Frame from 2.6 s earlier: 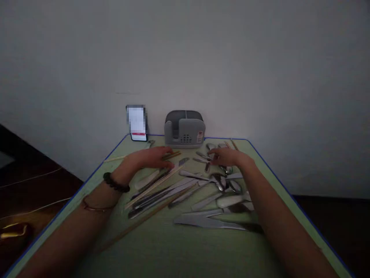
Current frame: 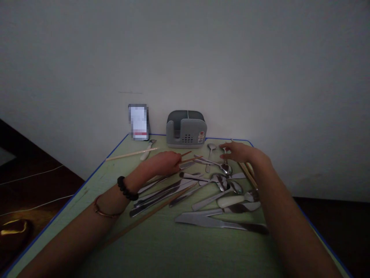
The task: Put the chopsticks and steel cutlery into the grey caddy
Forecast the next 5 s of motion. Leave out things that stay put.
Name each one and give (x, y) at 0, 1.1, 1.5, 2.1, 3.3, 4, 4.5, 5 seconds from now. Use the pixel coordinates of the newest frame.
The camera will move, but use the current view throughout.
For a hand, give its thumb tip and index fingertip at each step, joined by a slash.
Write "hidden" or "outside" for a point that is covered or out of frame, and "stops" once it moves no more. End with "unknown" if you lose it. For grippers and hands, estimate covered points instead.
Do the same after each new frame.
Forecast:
brown wooden chopstick: (164, 162) (173, 163) (166, 165) (169, 152) (199, 131) (195, 133) (191, 134) (207, 123)
brown wooden chopstick: (248, 166) (236, 163) (235, 168) (231, 156) (208, 128) (204, 130) (197, 138) (212, 127)
left hand: (178, 166)/(177, 167) (181, 162)/(181, 162) (170, 166)/(171, 162) (176, 151)/(176, 153) (196, 145)/(201, 153) (195, 143)/(197, 153) (192, 139)/(195, 150) (196, 144)/(196, 160)
right hand: (221, 155)/(219, 147) (230, 159)/(229, 161) (228, 163)/(228, 163) (224, 154)/(225, 154) (205, 123)/(205, 124) (202, 125)/(202, 122) (196, 129)/(198, 115) (201, 130)/(198, 132)

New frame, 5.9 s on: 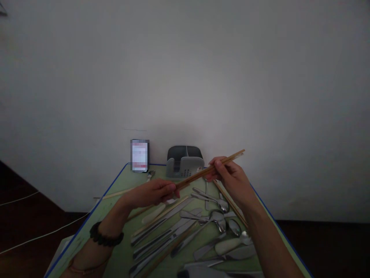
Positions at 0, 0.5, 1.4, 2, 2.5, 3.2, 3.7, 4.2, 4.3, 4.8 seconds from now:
brown wooden chopstick: (206, 171) (217, 138) (177, 153) (183, 151) (186, 153) (202, 134) (190, 145) stops
brown wooden chopstick: (208, 172) (219, 140) (179, 155) (185, 151) (187, 154) (202, 136) (192, 145) stops
left hand: (178, 185)/(177, 200) (175, 167)/(176, 166) (169, 165)/(173, 158) stops
right hand: (213, 161)/(209, 165) (219, 129)/(216, 135) (173, 157)/(175, 157) (174, 153)/(177, 155) (182, 154)/(183, 154) (195, 125)/(198, 133) (188, 143)/(191, 138) (187, 141)/(189, 144) (187, 139)/(189, 143) (191, 141)/(191, 136)

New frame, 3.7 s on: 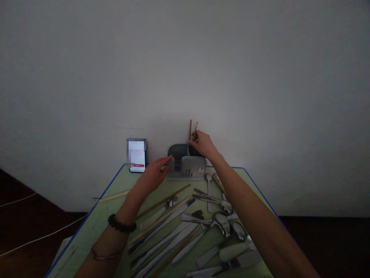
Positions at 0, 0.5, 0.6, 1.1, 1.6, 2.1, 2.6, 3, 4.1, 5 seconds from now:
long light bamboo chopstick: (166, 259) (166, 259) (166, 259) (166, 259) (166, 259) (166, 259) (166, 259) (166, 259) (166, 259) (162, 272)
left hand: (169, 166)/(172, 156) (169, 166)/(172, 155) (168, 166)/(172, 155) (169, 166)/(172, 155) (170, 166)/(170, 156) (182, 200)/(180, 201) (183, 199)/(181, 201) (178, 198)/(177, 201) (176, 209)/(172, 208) (189, 238)/(183, 234)
right hand: (188, 142)/(191, 136) (187, 139)/(189, 142) (187, 137)/(189, 141) (191, 139)/(191, 134) (202, 159)/(199, 154) (216, 196)/(212, 191) (231, 193)/(225, 188) (216, 200)/(210, 195) (212, 193)/(210, 192) (217, 201)/(211, 199)

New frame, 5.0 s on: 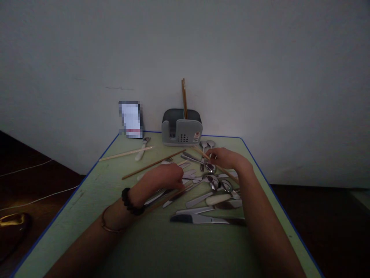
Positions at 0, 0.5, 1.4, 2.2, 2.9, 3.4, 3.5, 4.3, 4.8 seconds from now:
long light bamboo chopstick: (156, 207) (153, 203) (162, 180) (181, 170) (203, 153) (204, 156) (204, 156) (205, 157) (204, 152)
brown wooden chopstick: (154, 164) (154, 164) (154, 164) (154, 164) (156, 162) (157, 164) (157, 165) (162, 152) (167, 142)
long light bamboo chopstick: (222, 170) (223, 167) (223, 163) (225, 157) stops
left hand: (182, 188)/(177, 186) (182, 187)/(177, 185) (177, 146)/(176, 150) (184, 137)/(179, 139) (167, 161)/(167, 159) (166, 166)/(163, 166) (165, 166)/(164, 166) (176, 147)/(176, 152) (175, 141)/(177, 143)
right hand: (210, 162)/(205, 160) (211, 159)/(208, 156) (215, 159)/(212, 160) (186, 159)/(183, 161) (199, 151)/(201, 155) (200, 153)/(203, 157) (200, 153)/(203, 158) (199, 154)/(203, 159) (200, 151)/(196, 153)

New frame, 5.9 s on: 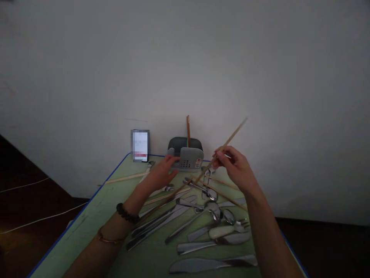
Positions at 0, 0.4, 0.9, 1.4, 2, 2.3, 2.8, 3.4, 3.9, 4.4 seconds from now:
long light bamboo chopstick: (215, 158) (214, 125) (191, 138) (192, 136) (191, 137) (190, 138) (193, 144) (195, 137) (192, 138) (192, 138)
left hand: (177, 170)/(180, 159) (171, 166)/(172, 147) stops
right hand: (217, 150)/(217, 153) (210, 124)/(211, 125) (191, 137)/(191, 139) (192, 136)/(192, 138) (191, 135)/(190, 135) (186, 136)/(186, 135) (190, 147)/(186, 145) (190, 137)/(192, 140) (191, 144)/(193, 148) (189, 145)/(191, 146)

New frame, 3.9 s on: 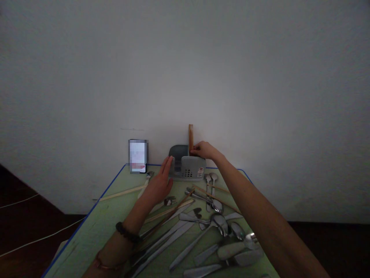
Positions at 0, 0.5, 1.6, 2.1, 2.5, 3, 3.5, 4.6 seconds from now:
brown wooden chopstick: (163, 216) (163, 216) (163, 216) (163, 216) (163, 216) (162, 221) (172, 204) (172, 203)
left hand: (170, 178)/(172, 157) (170, 179)/(171, 156) (171, 179)/(172, 156) (171, 175)/(170, 156) (174, 204)/(169, 207) (174, 208)/(172, 210) (178, 197)/(179, 197) (181, 196)/(177, 200)
right hand: (192, 152)/(194, 156) (190, 152)/(191, 154) (192, 151)/(193, 152) (202, 170)/(199, 165) (198, 203)/(192, 198) (206, 195)/(203, 190) (216, 194)/(213, 190) (217, 201)/(213, 204)

